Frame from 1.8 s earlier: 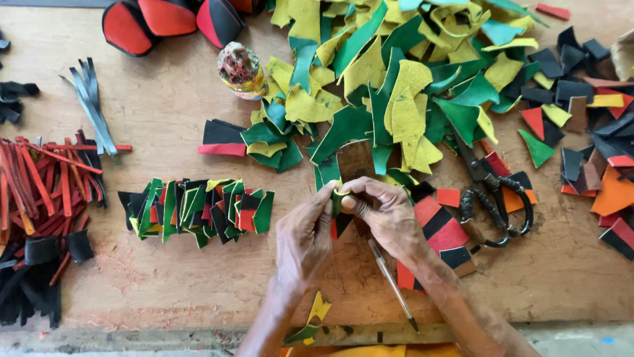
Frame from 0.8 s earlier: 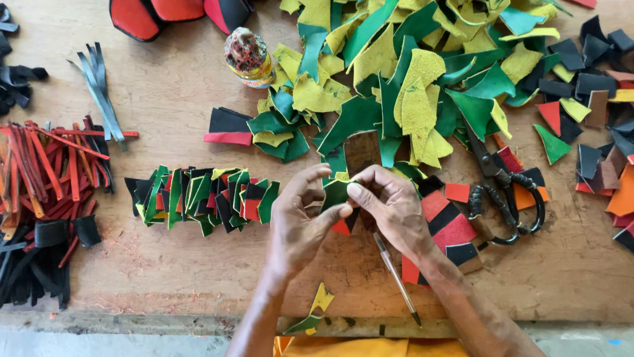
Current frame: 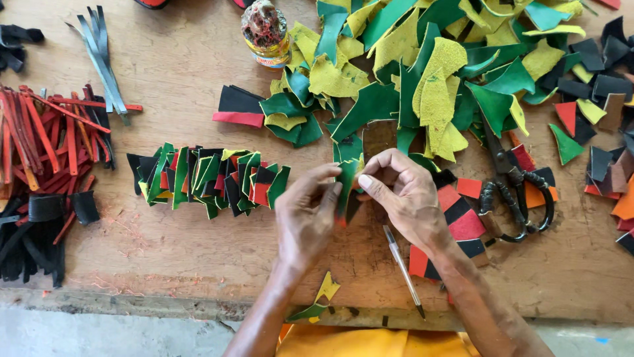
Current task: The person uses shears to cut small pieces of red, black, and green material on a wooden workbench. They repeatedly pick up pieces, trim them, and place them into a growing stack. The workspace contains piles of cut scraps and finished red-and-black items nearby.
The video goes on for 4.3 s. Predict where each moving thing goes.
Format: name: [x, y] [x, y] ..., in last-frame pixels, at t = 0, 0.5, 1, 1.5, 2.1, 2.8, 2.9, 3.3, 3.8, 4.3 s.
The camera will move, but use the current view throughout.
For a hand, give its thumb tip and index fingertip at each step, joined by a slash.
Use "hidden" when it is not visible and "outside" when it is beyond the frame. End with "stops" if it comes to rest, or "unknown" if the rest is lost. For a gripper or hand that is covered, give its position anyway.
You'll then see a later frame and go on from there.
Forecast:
green leather piece with yellow backing: [348, 185] [357, 176] [353, 182] [356, 184] [357, 186] [372, 177] [377, 187] [337, 190] [297, 179] [285, 183]
tapered black and red leather piece: [348, 211] [348, 211] [348, 211] [348, 211] [348, 211] [343, 203] [340, 205] [322, 193] hidden hidden
left hand: [341, 187]/[340, 167] [342, 189]/[343, 165] [359, 195]/[354, 171] [355, 195]/[356, 176] [358, 193]/[356, 180] [332, 201]/[326, 190] [325, 194]/[327, 191] [332, 195]/[323, 186] [293, 209]/[292, 196] [287, 207]/[281, 187]
right hand: [361, 179]/[364, 172] [365, 178]/[367, 161] [369, 189]/[367, 176] [368, 191]/[369, 180] [366, 190]/[366, 181] [402, 171]/[399, 165] [401, 174]/[398, 168] [347, 180]/[350, 164] [302, 185]/[296, 145] [292, 199]/[278, 180]

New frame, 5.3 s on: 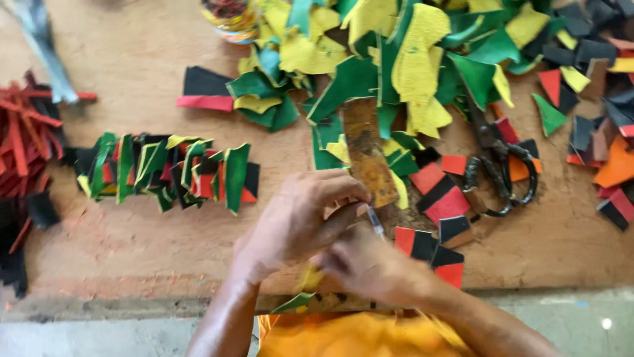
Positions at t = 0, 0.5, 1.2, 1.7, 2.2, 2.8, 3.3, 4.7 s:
brown rectangular template plate: [369, 152] [369, 152] [387, 156] [392, 175] [386, 150] [381, 138] [368, 125] [392, 118]
crimson leather piece with black stripe: [444, 202] [444, 202] [447, 211] [447, 112] [420, 79] [377, 134] [369, 122] [389, 120]
left hand: [368, 209]/[368, 199] [374, 164]/[369, 106] [373, 144]/[374, 120] [392, 154]/[368, 114] [369, 110]/[363, 101] [342, 101]/[361, 93] [345, 116]/[347, 100] [342, 117]/[361, 89]
right hand: [312, 271]/[308, 259] [445, 210]/[470, 172] [442, 200]/[449, 187] [457, 127]/[468, 95] [436, 100]/[453, 57] [396, 123]/[402, 100] [447, 99]/[410, 94] [383, 155]/[434, 80]

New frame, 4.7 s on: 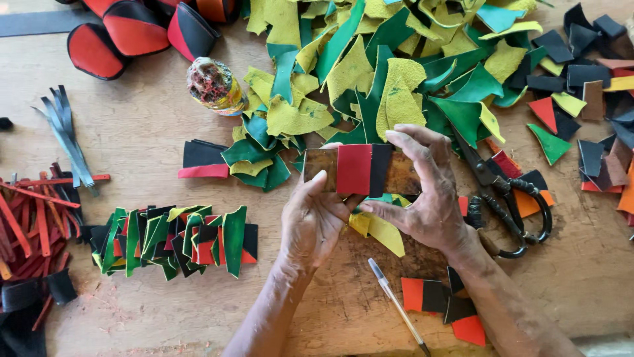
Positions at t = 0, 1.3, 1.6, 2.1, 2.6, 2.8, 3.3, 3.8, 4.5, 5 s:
brown rectangular template plate: [363, 170] [322, 157] [315, 157] [327, 162] [393, 157] [383, 158] [363, 155] [368, 188] [372, 220] [375, 204]
crimson leather piece with black stripe: [364, 170] [322, 156] [316, 155] [357, 172] [244, 162] [211, 153] [197, 148] [206, 153] stops
orange-red and black leather piece: [420, 213] [420, 213] [420, 213] [420, 213] [420, 213] [420, 213] [420, 213] [420, 213] [430, 213] [419, 200]
left hand: [318, 174]/[333, 146] [247, 165]/[286, 138] [249, 167]/[280, 142] [326, 158]/[344, 147] [313, 160]/[333, 148] [318, 163]/[334, 152] [327, 171]/[332, 156] [361, 181]/[356, 159] [375, 199]/[376, 183] [364, 181]/[372, 166]
right hand: [358, 205]/[389, 134] [398, 183]/[418, 126] [390, 182]/[410, 128] [364, 175]/[358, 150] [236, 154]/[230, 137] [206, 161]/[209, 132] [204, 179]/[190, 154] [446, 183]/[446, 176] [434, 201]/[441, 190] [429, 220]/[451, 209]

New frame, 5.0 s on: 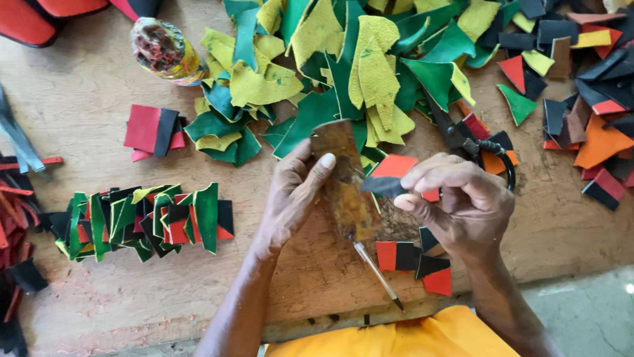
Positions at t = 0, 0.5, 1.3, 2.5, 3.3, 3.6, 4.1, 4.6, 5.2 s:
brown rectangular template plate: [346, 181] [343, 180] [333, 162] [336, 161] [340, 169] [342, 165] [334, 171] [318, 206] [318, 206]
orange-red and black leather piece: [390, 177] [353, 163] [347, 161] [338, 165] [336, 165] [335, 161] [328, 158] [317, 144] [317, 119]
black shears with wrapped handles: [470, 147] [470, 147] [470, 147] [470, 147] [470, 147] [470, 155] [504, 161] [430, 194] [385, 203]
left hand: [333, 157]/[342, 139] [349, 181]/[341, 142] [335, 166]/[332, 128] [339, 174]/[338, 136] [339, 168]/[340, 140] [337, 164]/[326, 141] [319, 148]/[310, 139] [307, 144]/[285, 124] [328, 135]/[314, 100]
right hand: [401, 198]/[423, 186] [388, 168]/[384, 149] [368, 128]/[349, 111] [350, 195]/[342, 138] [356, 194]/[352, 131] [462, 189]/[487, 156] [505, 198]/[506, 173] [404, 226]/[410, 215] [360, 244]/[359, 212]

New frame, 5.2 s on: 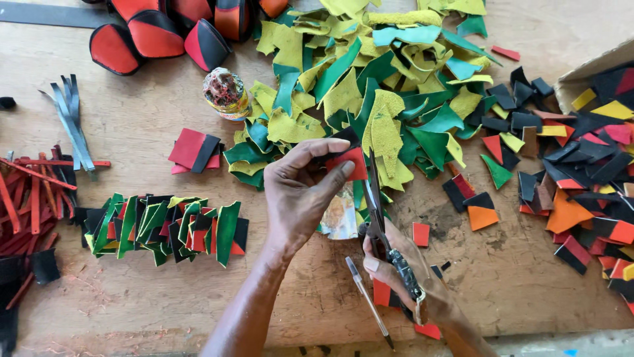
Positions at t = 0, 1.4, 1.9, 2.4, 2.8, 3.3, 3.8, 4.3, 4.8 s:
orange-red and black leather piece: [346, 156] [345, 155] [345, 154] [343, 155] [344, 156] [345, 156] [351, 162] [352, 162] [362, 172]
black shears with wrapped handles: [384, 238] [381, 235] [380, 234] [378, 236] [379, 236] [381, 236] [383, 236] [382, 235] [390, 223]
left hand: [352, 168]/[346, 142] [355, 171]/[346, 139] [355, 169]/[346, 138] [355, 172]/[346, 139] [355, 171]/[348, 139] [358, 172]/[351, 139] [363, 179]/[357, 146] [363, 179]/[357, 145] [374, 189]/[369, 156]
right hand: [367, 263]/[365, 240] [361, 252]/[372, 247] [364, 249]/[373, 244] [363, 245]/[370, 240] [366, 246]/[373, 245] [365, 245]/[372, 241] [368, 241]/[372, 242] [366, 240]/[372, 242] [368, 233]/[376, 232]

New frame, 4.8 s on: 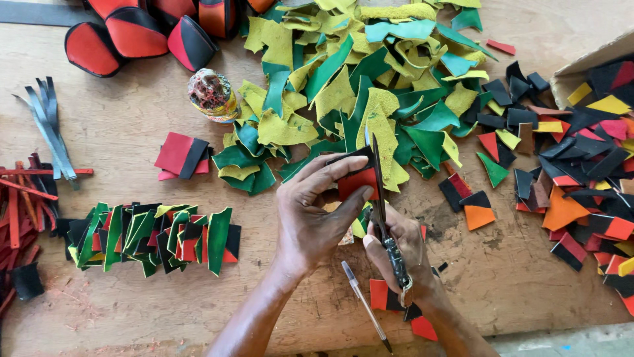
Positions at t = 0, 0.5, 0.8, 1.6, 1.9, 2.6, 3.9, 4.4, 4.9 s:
brown rectangular template plate: [347, 236] [347, 236] [347, 236] [347, 236] [347, 236] [340, 200] [368, 182] [362, 184] [364, 186]
orange-red and black leather piece: [357, 176] [353, 177] [354, 176] [346, 172] [354, 185] [322, 177] [348, 194] [346, 191] [345, 189]
black shears with wrapped handles: [385, 226] [382, 226] [382, 226] [454, 202] [453, 192] [465, 209] stops
left hand: [368, 193]/[363, 158] [367, 192]/[361, 157] [367, 191]/[363, 157] [343, 172]/[333, 141] [349, 183]/[349, 165] [313, 171]/[306, 156] [333, 183]/[336, 178] [330, 179]/[329, 178] [312, 167]/[329, 172]
right hand: [364, 235]/[371, 234] [365, 233]/[370, 237] [367, 231]/[373, 239] [447, 222]/[468, 225] [442, 207]/[454, 187] [361, 237]/[360, 230] [361, 186]/[361, 171] [357, 194]/[354, 172] [356, 193]/[355, 175]

